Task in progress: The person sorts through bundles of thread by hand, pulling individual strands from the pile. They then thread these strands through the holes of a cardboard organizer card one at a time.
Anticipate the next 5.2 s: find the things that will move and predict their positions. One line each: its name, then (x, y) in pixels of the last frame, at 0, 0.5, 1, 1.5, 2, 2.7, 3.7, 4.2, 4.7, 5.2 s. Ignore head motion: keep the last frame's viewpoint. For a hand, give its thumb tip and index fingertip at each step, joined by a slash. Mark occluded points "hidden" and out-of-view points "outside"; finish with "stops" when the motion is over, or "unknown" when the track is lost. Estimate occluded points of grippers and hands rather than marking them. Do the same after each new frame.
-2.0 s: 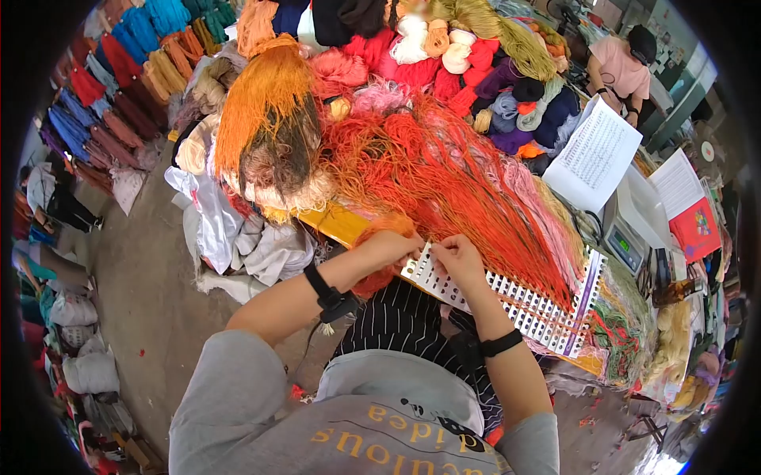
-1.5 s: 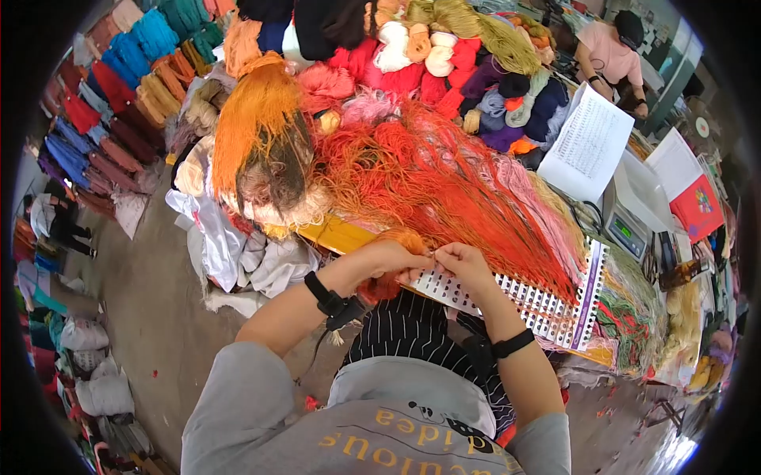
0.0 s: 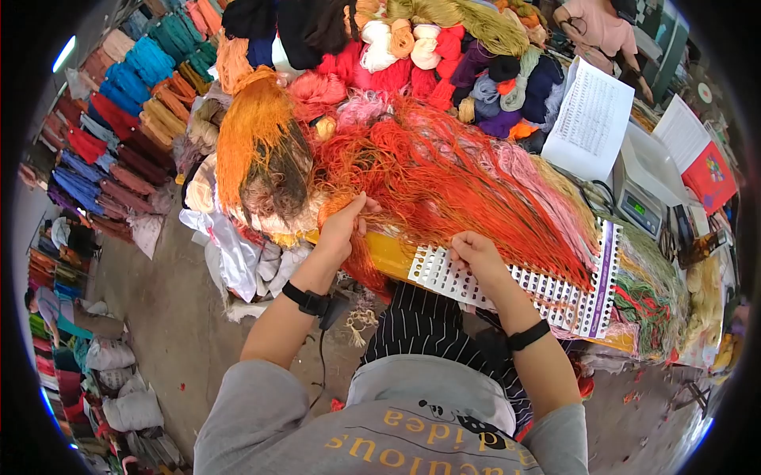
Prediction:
rust-orange thread bundle: (347, 228) (340, 230) (368, 230) (365, 241) (328, 216) (382, 234) (255, 154) (231, 157) (223, 161) (390, 260)
orange thread strand: (410, 230) (430, 221) (446, 240) (421, 238) (380, 204) (441, 240) (353, 183) hidden hidden hidden
left hand: (361, 194)/(373, 203) (340, 189)/(354, 190) (405, 237)/(400, 238) (392, 218)/(395, 221) (331, 177)/(332, 147) (425, 236)/(436, 202) (244, 79)/(248, 73) (203, 39)/(218, 35) (170, 69)/(254, 39) (366, 222)/(409, 253)
right hand: (456, 239)/(451, 247) (515, 214)/(507, 221) (493, 226)/(488, 235) (454, 249)/(453, 256) (450, 253)/(450, 261) (452, 242)/(448, 249) (453, 250)/(449, 259) (453, 250)/(450, 260) (450, 251)/(454, 241) (393, 261)/(378, 273)

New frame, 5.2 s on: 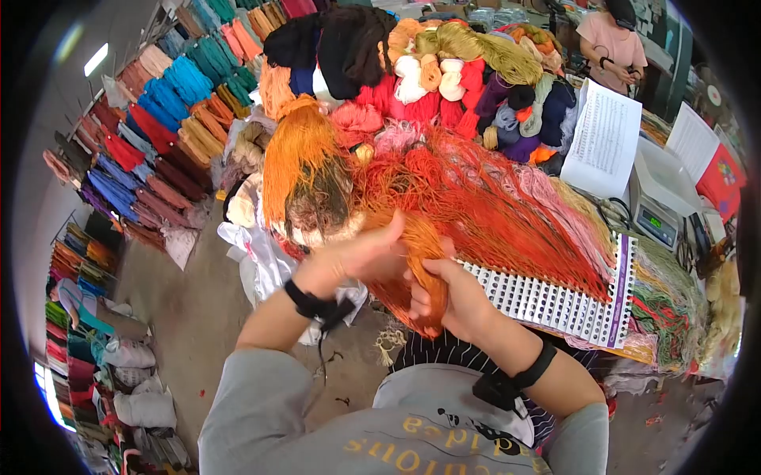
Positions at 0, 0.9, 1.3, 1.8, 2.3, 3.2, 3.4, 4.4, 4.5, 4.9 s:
rust-orange thread bundle: (422, 261) (342, 223) (297, 195) (279, 193) (395, 247) (419, 283) (437, 296) (418, 277) (420, 278) (401, 288)
orange thread strand: hidden hidden hidden hidden hidden hidden hidden (465, 261) (464, 262) (478, 275)
left hand: (403, 227)/(438, 258) (294, 159)/(350, 142) (230, 87)/(266, 77) (220, 105)/(246, 96) (380, 194)/(397, 174) (429, 246)/(470, 245) (454, 257)/(491, 252) (428, 236)/(458, 236) (428, 234)/(457, 234) (402, 251)/(415, 269)
right hand: (425, 262)/(412, 272) (458, 279)/(453, 264) (489, 267)/(480, 259) (485, 270)/(477, 264) (416, 294)/(442, 225) (455, 290)/(457, 274) (462, 289)/(463, 281) (489, 271)/(486, 286) (486, 272)/(483, 286) (551, 240)/(545, 244)

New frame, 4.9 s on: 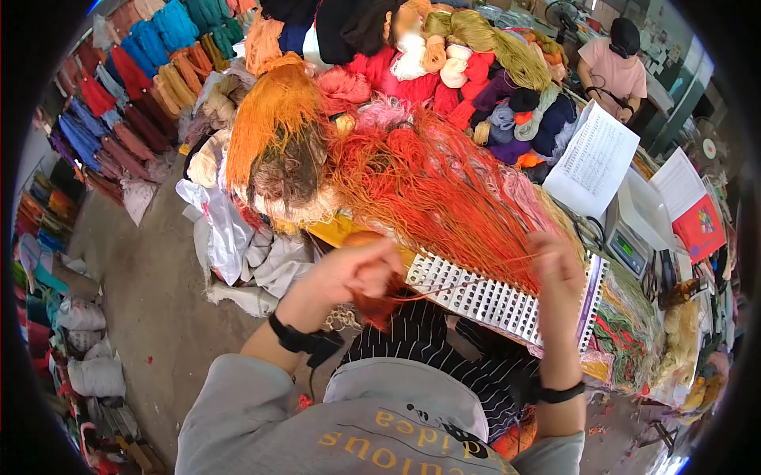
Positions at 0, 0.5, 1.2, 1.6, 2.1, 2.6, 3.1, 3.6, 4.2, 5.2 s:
rust-orange thread bundle: (376, 283) (309, 272) (395, 254) (407, 248) (391, 260) (323, 208) (396, 269) (401, 277) (319, 269) (415, 251)
orange thread strand: (464, 280) (516, 294) (439, 258) (441, 258) (439, 252) (383, 198) hidden hidden hidden hidden
orange thread strand: hidden hidden hidden hidden hidden hidden hidden (438, 271) (520, 336) (451, 264)
left hand: (381, 241)/(394, 263) (266, 215)/(288, 200) (429, 256)/(435, 259) (439, 261)/(437, 267) (425, 236)/(435, 238) (323, 133)/(329, 133) (419, 224)/(448, 239) (419, 229)/(448, 242) (283, 198)/(307, 195) (449, 265)/(447, 272)
right hand: (544, 256)/(537, 258) (693, 289)/(689, 284) (452, 260)/(448, 267) (450, 260)/(446, 265) (451, 263)/(449, 268) (454, 261)/(448, 269) (434, 267)/(430, 260) (450, 276)/(441, 282) (686, 388)/(684, 386) (457, 266)/(456, 271)

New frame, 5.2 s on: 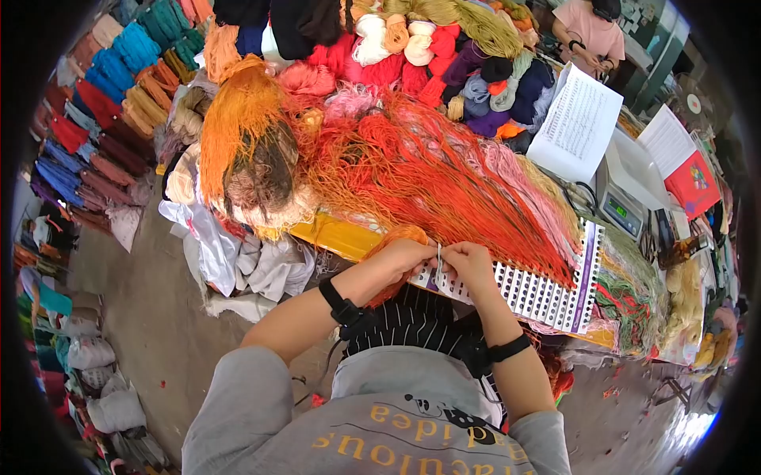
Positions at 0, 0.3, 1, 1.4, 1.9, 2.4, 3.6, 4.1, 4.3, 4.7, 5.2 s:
rust-orange thread bundle: (401, 241) (382, 253) (346, 236) (366, 248) (390, 246) (388, 244) (384, 243) (385, 246) (382, 245) (342, 251) (418, 256)
orange thread strand: (439, 249) (435, 247) (407, 232) (432, 265) (450, 252) (490, 265) (503, 267) (491, 261) (492, 261) (433, 245) (453, 259)
left hand: (437, 251)/(436, 258) (417, 239)/(418, 247) (359, 185)/(363, 197) (393, 232)/(397, 244) (424, 247)/(430, 251) (420, 247)/(421, 254) (412, 244)/(413, 256) (418, 254)/(410, 267) (415, 250)/(410, 263) (343, 211)/(361, 208) (447, 259)/(454, 260)
right hand: (446, 250)/(445, 256) (445, 254)/(446, 258) (450, 254)/(445, 259) (452, 252)/(446, 256) (480, 245)/(475, 240) (556, 244)/(551, 236) (589, 253)/(587, 242) (561, 253)/(557, 244) (561, 255)/(557, 245) (514, 260)/(508, 253) (468, 263)/(463, 252)

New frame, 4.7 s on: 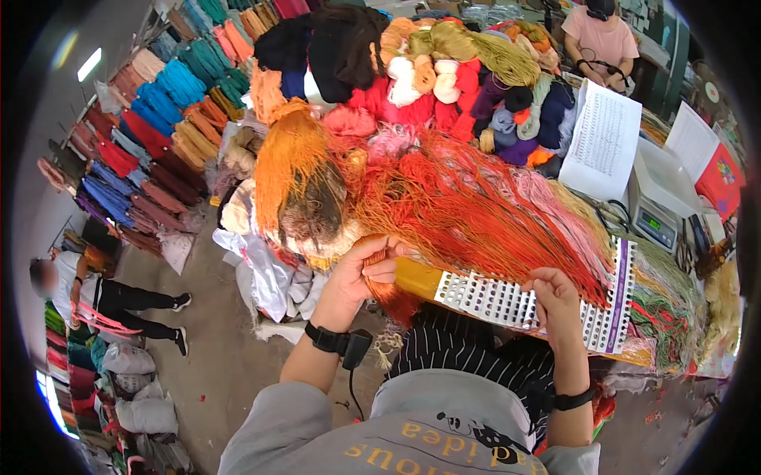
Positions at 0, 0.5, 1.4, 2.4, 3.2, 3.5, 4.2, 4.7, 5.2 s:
rust-orange thread bundle: (383, 275) (452, 281) (377, 246) (448, 301) (444, 300) (403, 293) (438, 305) (452, 272) (447, 292)
orange thread strand: (464, 270) (483, 282) (443, 253) hidden hidden hidden hidden hidden hidden
orange thread strand: hidden hidden hidden hidden (474, 293) (525, 290) (481, 284) (484, 279) (487, 287)
left hand: (384, 241)/(399, 238) (478, 282)/(485, 283) (380, 201)/(398, 215) (466, 263)/(490, 273) (451, 253)/(476, 264) (389, 236)/(405, 257) (467, 276)/(476, 282) (479, 282)/(477, 289) (479, 287)/(478, 293)
right hand: (541, 280)/(535, 274) (496, 285)/(491, 275) (489, 290)/(487, 284) (475, 298)/(475, 290) (490, 300)/(485, 307) (643, 322)/(639, 312) (494, 286)/(492, 286) stops

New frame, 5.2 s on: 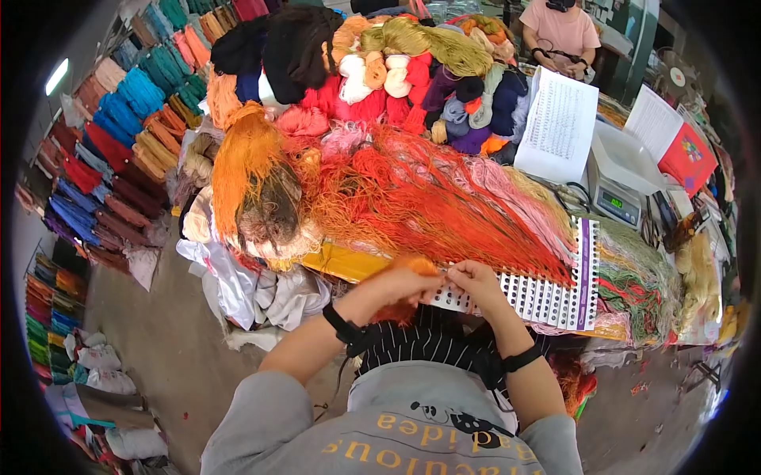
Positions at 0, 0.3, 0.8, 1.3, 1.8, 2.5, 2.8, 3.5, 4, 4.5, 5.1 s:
rust-orange thread bundle: (407, 283) (340, 254) (397, 289) (414, 290) (410, 290) (406, 296) (414, 296) (381, 276) (361, 266) (404, 291) (421, 292)
orange thread strand: (446, 274) (401, 246) hidden hidden hidden hidden hidden hidden hidden hidden hidden
orange thread strand: hidden hidden hidden (442, 274) (448, 278) (463, 274) (456, 272) (433, 255) (419, 253) hidden hidden
left hand: (438, 275)/(438, 282) (343, 208)/(348, 212) (411, 255)/(431, 260) (422, 250)/(446, 257) (420, 250)/(439, 258) (424, 262)/(439, 263) (444, 271)/(452, 275) (409, 233)/(421, 236) (366, 220)/(370, 224) (416, 255)/(437, 261) (433, 251)/(453, 261)
right hand: (451, 271)/(449, 275) (454, 268)/(451, 279) (436, 283)/(434, 281) (451, 282)/(446, 289) (466, 284)/(462, 288) (489, 281)/(490, 276) (465, 272)/(463, 276) (461, 277)/(463, 282) (464, 273)/(462, 281) (447, 285)/(444, 281) (463, 286)/(454, 291)

